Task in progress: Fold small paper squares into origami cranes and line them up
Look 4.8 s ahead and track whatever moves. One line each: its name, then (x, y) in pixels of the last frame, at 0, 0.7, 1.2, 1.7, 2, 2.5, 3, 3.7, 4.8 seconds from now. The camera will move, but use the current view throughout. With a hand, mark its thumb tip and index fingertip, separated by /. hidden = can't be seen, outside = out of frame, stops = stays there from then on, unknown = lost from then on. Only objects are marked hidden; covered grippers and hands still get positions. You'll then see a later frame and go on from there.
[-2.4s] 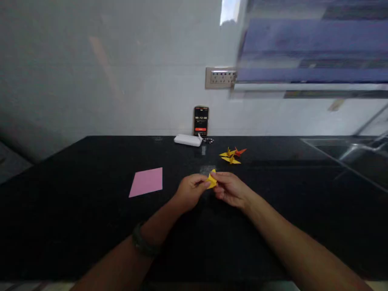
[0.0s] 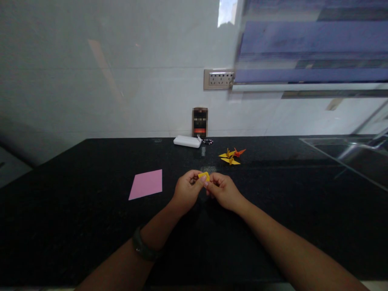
right hand: (204, 182)/(208, 190) (204, 181)/(205, 181) (207, 179)/(205, 181) (210, 178)/(210, 181) (209, 179)/(208, 181) (210, 177)/(207, 175) (209, 178)/(204, 178) (205, 180)/(205, 182) (202, 190)/(208, 195)

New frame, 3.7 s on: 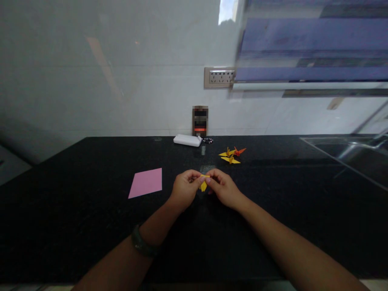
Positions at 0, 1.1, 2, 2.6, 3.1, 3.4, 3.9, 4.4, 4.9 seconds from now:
left hand: (206, 178)/(203, 179) (204, 175)/(203, 179) (202, 177)/(198, 173) (206, 179)/(205, 176) (209, 180)/(206, 181) (208, 179)/(205, 179) (207, 179)/(201, 171) (207, 179)/(201, 174) (201, 177)/(203, 173)
right hand: (205, 178)/(204, 181) (202, 188)/(208, 193) (206, 183)/(204, 177) (206, 178)/(206, 179) (207, 176)/(208, 181) (207, 176)/(209, 181) (205, 177)/(211, 183) (206, 178)/(209, 184) (208, 177)/(205, 173)

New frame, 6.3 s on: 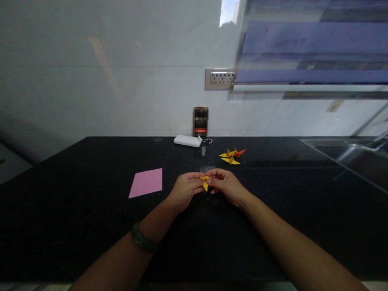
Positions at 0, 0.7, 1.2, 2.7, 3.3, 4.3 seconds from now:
left hand: (207, 180)/(207, 176) (209, 181)/(209, 179) (206, 179)/(207, 180) (207, 176)/(207, 181) (208, 178)/(207, 186) (207, 177)/(206, 182)
right hand: (207, 181)/(206, 176) (205, 179)/(206, 177) (204, 181)/(206, 178) (208, 174)/(208, 178) (208, 179)/(208, 178) (211, 182)/(206, 184)

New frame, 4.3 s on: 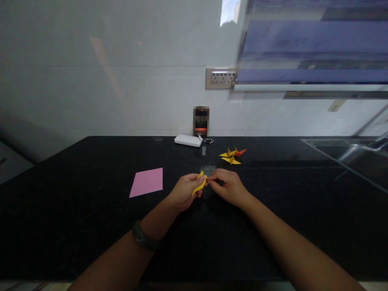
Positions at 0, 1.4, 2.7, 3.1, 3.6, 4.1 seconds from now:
yellow origami crane: (201, 184) (200, 182) (206, 181) (208, 179) stops
right hand: (211, 182)/(207, 184) (212, 179)/(209, 180) (207, 176)/(205, 185) (209, 174)/(212, 181) (211, 174)/(215, 180) (212, 174)/(215, 180)

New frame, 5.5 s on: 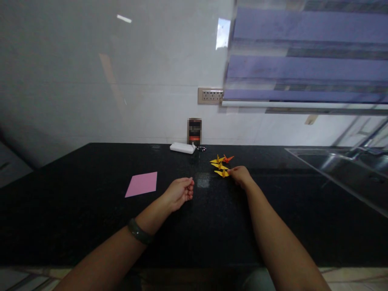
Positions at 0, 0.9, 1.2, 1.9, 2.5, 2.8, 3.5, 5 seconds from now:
left hand: (193, 178)/(192, 184) (144, 197)/(145, 181) (152, 194)/(148, 182) (140, 193)/(137, 194) (139, 187)/(134, 193) (139, 187)/(137, 190) (143, 186)/(143, 189) (145, 187)/(142, 191)
right hand: (227, 171)/(228, 174) (229, 164)/(231, 173) (242, 157)/(241, 162) (237, 154)/(236, 156) (234, 155)/(234, 157) (211, 165)/(210, 167) (149, 179)/(144, 182) (148, 181)/(144, 185)

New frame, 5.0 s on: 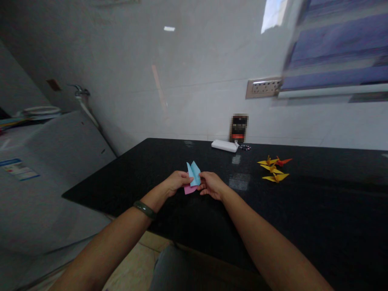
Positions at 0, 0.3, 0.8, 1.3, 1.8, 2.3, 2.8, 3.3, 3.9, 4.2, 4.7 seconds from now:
left hand: (196, 179)/(193, 181) (197, 176)/(194, 180) (195, 168)/(194, 179) (198, 170)/(194, 181) stops

